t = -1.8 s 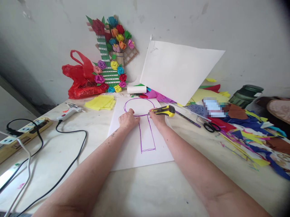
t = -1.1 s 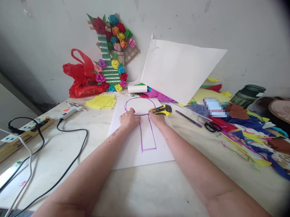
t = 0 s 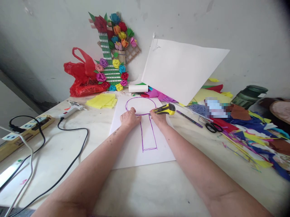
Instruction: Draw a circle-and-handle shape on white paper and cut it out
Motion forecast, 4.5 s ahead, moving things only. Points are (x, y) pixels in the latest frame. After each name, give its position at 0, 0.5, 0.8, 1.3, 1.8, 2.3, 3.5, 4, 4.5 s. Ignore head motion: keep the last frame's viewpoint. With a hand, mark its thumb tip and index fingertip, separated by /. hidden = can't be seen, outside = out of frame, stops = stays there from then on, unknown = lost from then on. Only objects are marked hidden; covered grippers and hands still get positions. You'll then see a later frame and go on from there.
left hand: (140, 116)/(135, 112) (140, 116)/(135, 113) (139, 116)/(135, 113) (140, 116)/(135, 113) (140, 116)/(135, 113) (139, 116)/(134, 113) (135, 119)/(136, 115) stops

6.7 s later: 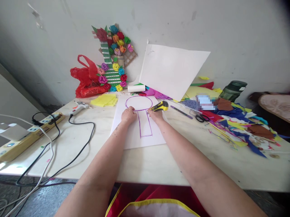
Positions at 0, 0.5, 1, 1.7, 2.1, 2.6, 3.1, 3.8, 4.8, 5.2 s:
yellow and black utility knife: hidden (160, 106) (160, 106) (160, 106) (160, 106) (160, 105) (159, 103) (159, 100) (160, 104) (160, 106)

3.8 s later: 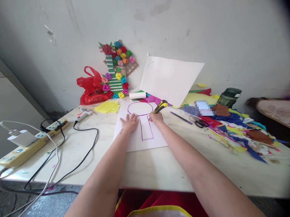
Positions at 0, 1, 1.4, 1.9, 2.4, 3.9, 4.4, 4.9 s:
yellow and black utility knife: (160, 107) (161, 110) (161, 112) (161, 113) hidden (162, 113) stops

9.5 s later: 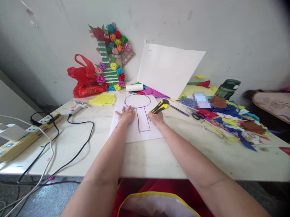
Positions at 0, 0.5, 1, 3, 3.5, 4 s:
yellow and black utility knife: (160, 107) (160, 106) (160, 106) (145, 101) (148, 103) (149, 103)
white sheet with purple circle-and-handle drawing: (139, 115) (139, 115) (139, 115) (126, 113) stops
right hand: (149, 113)/(149, 116) (149, 113)/(148, 116) (149, 114)/(148, 116) (136, 110)/(135, 111) (137, 111)/(136, 111) (138, 111)/(137, 111)

